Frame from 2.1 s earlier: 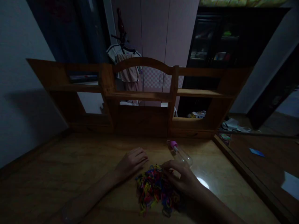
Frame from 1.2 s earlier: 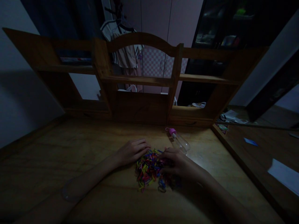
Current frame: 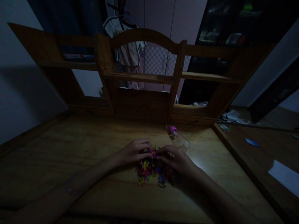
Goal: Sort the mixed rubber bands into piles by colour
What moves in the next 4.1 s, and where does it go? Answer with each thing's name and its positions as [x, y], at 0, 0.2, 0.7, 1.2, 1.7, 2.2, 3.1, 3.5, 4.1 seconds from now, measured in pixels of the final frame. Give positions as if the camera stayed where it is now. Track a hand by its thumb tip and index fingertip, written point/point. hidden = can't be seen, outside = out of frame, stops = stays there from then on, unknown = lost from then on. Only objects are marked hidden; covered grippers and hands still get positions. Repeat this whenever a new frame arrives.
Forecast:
pink rubber band: [153, 154] [151, 152] [153, 153] [151, 151] [116, 130] stops
left hand: [152, 157]/[152, 154] [151, 151]/[150, 151] [153, 152]/[153, 151] [151, 150]/[151, 150] [116, 128]/[115, 130] [116, 126]/[119, 124] [154, 155]/[155, 152] [154, 156]/[155, 153] [151, 153]/[154, 150]
right hand: [160, 159]/[157, 154] [162, 156]/[158, 155] [158, 157]/[156, 153] [158, 158]/[157, 156] [160, 155]/[159, 155] [160, 155]/[159, 154] [159, 155]/[160, 155] [161, 155]/[161, 154] [163, 151]/[161, 149]

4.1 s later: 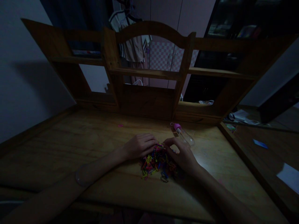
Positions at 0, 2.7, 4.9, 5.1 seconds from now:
pink rubber band: hidden [141, 125] [130, 125] [130, 125]
right hand: [167, 147]/[165, 145] [140, 127]/[141, 122] [171, 131]/[167, 132] [169, 135]/[167, 136]

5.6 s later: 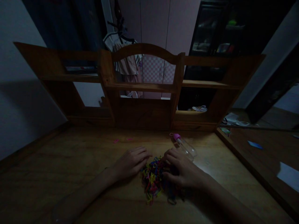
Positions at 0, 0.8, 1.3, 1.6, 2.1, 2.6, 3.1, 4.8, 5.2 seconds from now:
pink rubber band: [128, 139] [128, 139] [126, 140] [125, 140] [118, 144] stops
blue rubber band: hidden hidden hidden hidden hidden [146, 159] [138, 142] [140, 162] [140, 162]
left hand: [148, 160]/[153, 158] [150, 163]/[153, 163] [133, 143]/[138, 140] [123, 142]/[125, 142] [146, 155]/[152, 152] [147, 158]/[148, 160] [139, 141]/[140, 141] unknown
right hand: [166, 175]/[165, 167] [166, 161]/[161, 157] [167, 159]/[162, 157] [166, 162]/[161, 159] [166, 162]/[161, 161] [165, 162]/[160, 161] [165, 163]/[160, 162] [166, 164]/[164, 164] [167, 161]/[165, 162]

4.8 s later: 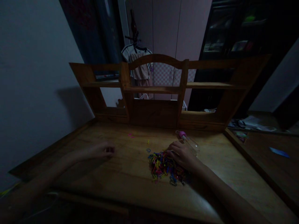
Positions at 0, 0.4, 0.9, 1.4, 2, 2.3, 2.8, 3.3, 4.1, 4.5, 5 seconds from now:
pink rubber band: [130, 134] [130, 133] [129, 132] [128, 135] [126, 138] [124, 140] [124, 140] [123, 140] [125, 135] stops
pink rubber band: [131, 136] [131, 134] [131, 132] [129, 135] [127, 139] [125, 141] [125, 140] [124, 139] [126, 135] stops
blue rubber band: [149, 150] [149, 150] [149, 150] [149, 150] [149, 150] [146, 152] [122, 155] stops
yellow rubber band: [148, 141] [148, 141] [148, 141] [148, 141] [148, 135] [148, 135] [148, 135] [148, 136] [148, 136] [148, 136] hidden

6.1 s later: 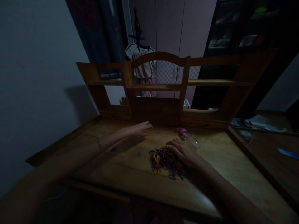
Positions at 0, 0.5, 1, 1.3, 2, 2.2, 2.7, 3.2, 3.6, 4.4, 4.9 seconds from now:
pile of mixed rubber bands: [167, 162] [167, 162] [167, 162] [167, 162] [167, 162] [167, 162] [167, 162] [162, 162] [164, 164] [162, 163] [156, 162]
left hand: [148, 134]/[152, 130] [141, 135]/[142, 134] [138, 155]/[143, 155] [132, 149]/[135, 150] [137, 154]/[138, 155] [138, 153]/[139, 153] [158, 131]/[158, 132] [151, 130]/[152, 131] [152, 131]/[153, 132] stops
right hand: [170, 146]/[166, 146] [171, 147]/[166, 146] [170, 147]/[166, 146] [170, 147]/[166, 147] [170, 147]/[167, 147] [170, 147]/[166, 147] [169, 146]/[167, 146] [152, 154]/[150, 148] [155, 156]/[154, 157] [167, 149]/[169, 154] [162, 152]/[164, 154]

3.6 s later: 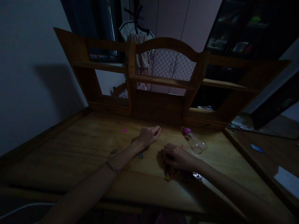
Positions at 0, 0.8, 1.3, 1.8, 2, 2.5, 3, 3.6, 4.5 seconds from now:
left hand: [160, 131]/[160, 131] [159, 131]/[159, 132] [160, 133]/[160, 133] [160, 134]/[160, 134] [158, 129]/[157, 131] [155, 125]/[154, 130] stops
right hand: [166, 159]/[165, 160] [178, 152]/[180, 157] [172, 154]/[174, 156] [180, 147]/[184, 151] [179, 145]/[182, 150] [161, 128]/[161, 131] [175, 148]/[181, 156] [166, 169]/[170, 172] [179, 188]/[178, 183]

